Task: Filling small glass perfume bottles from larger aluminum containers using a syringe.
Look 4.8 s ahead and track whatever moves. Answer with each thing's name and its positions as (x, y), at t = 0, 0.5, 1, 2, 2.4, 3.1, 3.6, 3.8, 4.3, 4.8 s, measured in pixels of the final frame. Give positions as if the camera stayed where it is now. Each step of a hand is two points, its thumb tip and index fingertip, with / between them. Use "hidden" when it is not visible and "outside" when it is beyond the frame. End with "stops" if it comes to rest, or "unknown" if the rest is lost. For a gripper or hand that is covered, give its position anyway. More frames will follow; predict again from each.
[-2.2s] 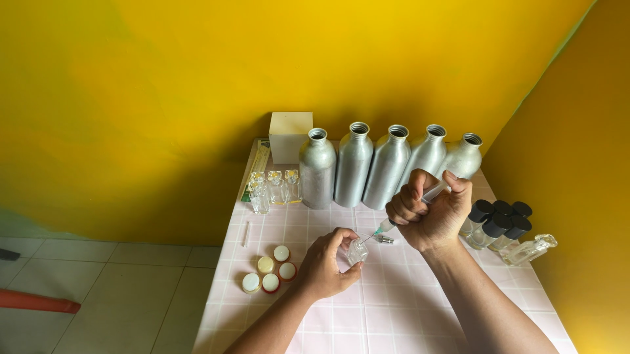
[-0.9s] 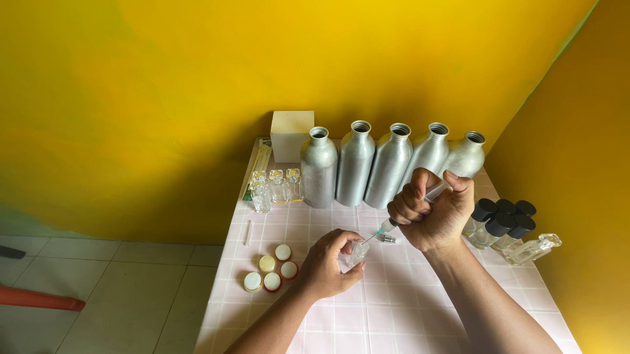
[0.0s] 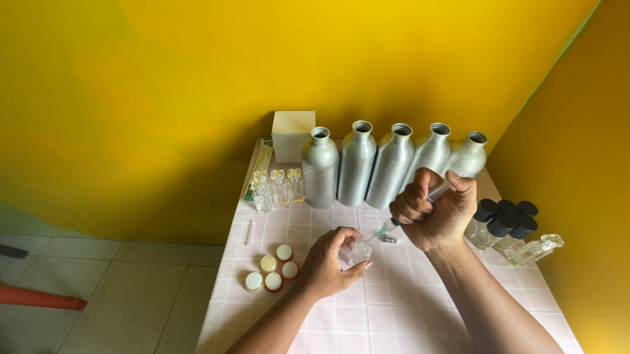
left hand: (367, 265)/(358, 239) (362, 264)/(365, 243) (360, 266)/(368, 236) (367, 268)/(363, 244) (361, 269)/(370, 246) (363, 267)/(363, 243) (364, 269)/(360, 244) (364, 269)/(364, 245) (366, 266)/(368, 249) (363, 265)/(372, 242)

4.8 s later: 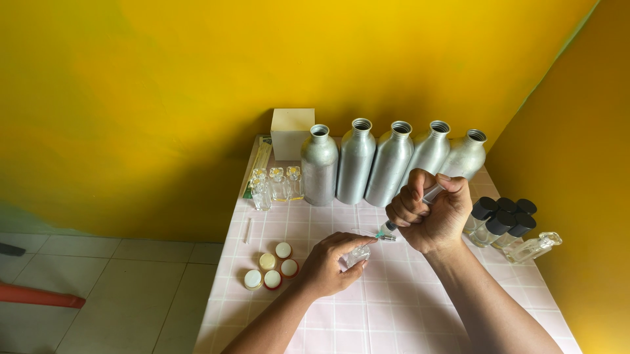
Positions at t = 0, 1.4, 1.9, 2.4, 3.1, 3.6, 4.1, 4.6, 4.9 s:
left hand: (363, 263)/(372, 240) (364, 266)/(366, 241) (359, 267)/(363, 240) (363, 266)/(358, 242) (366, 266)/(355, 243) (364, 270)/(362, 240) (361, 266)/(366, 243) stops

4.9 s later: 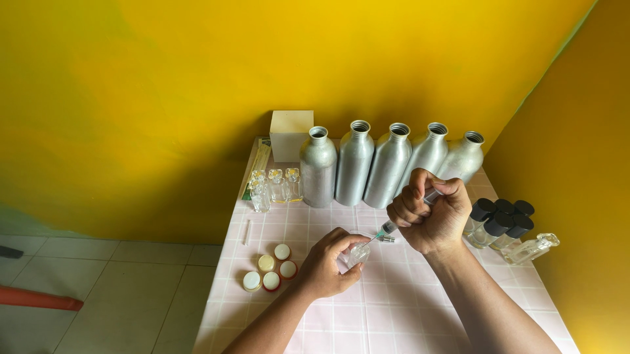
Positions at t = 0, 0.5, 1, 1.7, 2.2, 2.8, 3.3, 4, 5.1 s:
clear plastic syringe: (411, 210) (411, 211) (412, 210) (411, 211) (423, 200) (460, 93) (406, 112) (404, 115) (413, 104)
right hand: (438, 182)/(427, 198) (438, 182)/(427, 198) (438, 183)/(428, 197) (436, 183)/(427, 197) (470, 173)/(446, 181) (499, 62)/(482, 54) (409, 86)/(394, 83) (406, 88)/(392, 81) (423, 77)/(408, 66)

